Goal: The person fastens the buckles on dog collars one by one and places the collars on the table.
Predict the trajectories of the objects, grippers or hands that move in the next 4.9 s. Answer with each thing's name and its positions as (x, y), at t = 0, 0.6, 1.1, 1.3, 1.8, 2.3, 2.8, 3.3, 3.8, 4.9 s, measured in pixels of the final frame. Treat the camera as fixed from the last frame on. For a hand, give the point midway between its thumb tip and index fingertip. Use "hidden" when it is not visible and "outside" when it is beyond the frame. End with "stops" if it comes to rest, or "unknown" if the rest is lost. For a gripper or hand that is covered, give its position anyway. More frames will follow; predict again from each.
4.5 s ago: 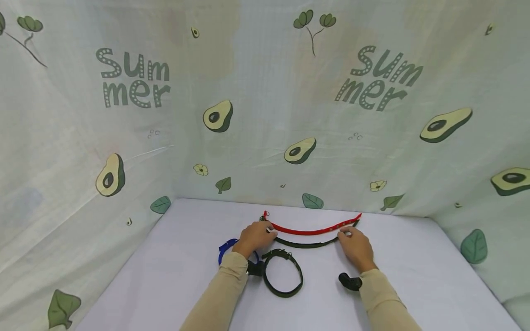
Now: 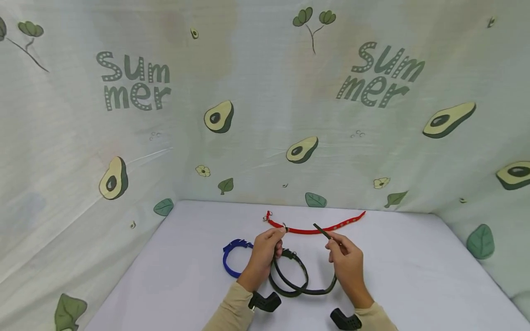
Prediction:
dark green dog collar: (309, 279) (301, 280) (298, 279) (297, 278) (300, 277) (302, 276) (300, 270) (304, 263) stops
left hand: (288, 236) (295, 240) (298, 243) (302, 247) (301, 239) (300, 237) (289, 230) (305, 242) (309, 247) (310, 244)
right hand: (332, 240) (315, 247) (310, 250) (309, 248) (305, 249) (307, 250) (306, 256) (316, 245) (323, 238) (324, 237)

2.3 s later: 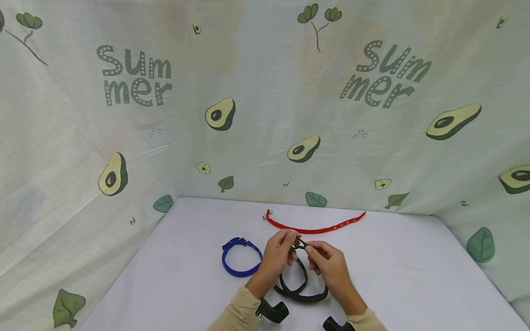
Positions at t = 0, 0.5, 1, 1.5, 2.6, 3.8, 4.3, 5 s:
dark green dog collar: (302, 276) (300, 270) (305, 263) (306, 262) (305, 263) (304, 266) stops
left hand: (300, 237) (290, 230) (306, 242) (310, 247) (311, 244) (310, 244) (308, 243) (303, 240)
right hand: (308, 250) (307, 256) (316, 246) (324, 238) (325, 237) (325, 245) (322, 244) (317, 243)

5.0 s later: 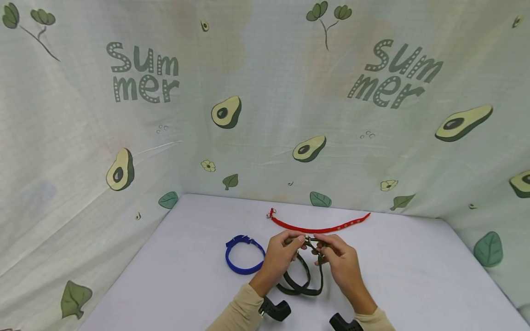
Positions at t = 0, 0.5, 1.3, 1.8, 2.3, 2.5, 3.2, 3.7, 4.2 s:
dark green dog collar: (304, 268) (308, 269) (311, 262) stops
left hand: (307, 240) (306, 239) (300, 233) (300, 232) (319, 248) (321, 248) (320, 246) (315, 245) (310, 242)

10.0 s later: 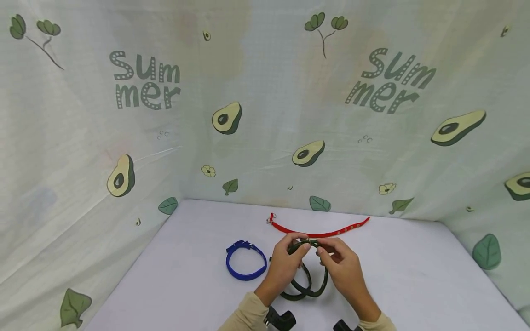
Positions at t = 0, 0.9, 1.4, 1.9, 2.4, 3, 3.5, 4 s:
dark green dog collar: (310, 268) (319, 272) (322, 276) (320, 269) (323, 265) (326, 265) (328, 264) (332, 267)
left hand: (312, 245) (318, 252) (318, 254) (311, 248) (312, 250) (315, 255) (315, 255) (319, 259)
right hand: (319, 248) (328, 250) (330, 254) (335, 258) (341, 263) (346, 261) (348, 262) (352, 267)

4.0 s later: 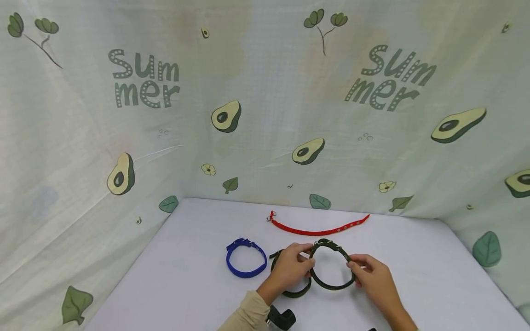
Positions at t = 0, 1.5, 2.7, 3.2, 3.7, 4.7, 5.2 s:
dark green dog collar: (332, 265) (334, 265) (337, 271) stops
left hand: (319, 257) (324, 269) (330, 281) (329, 285) (329, 286) (326, 277) (325, 273)
right hand: (352, 265) (356, 268) (360, 276) stops

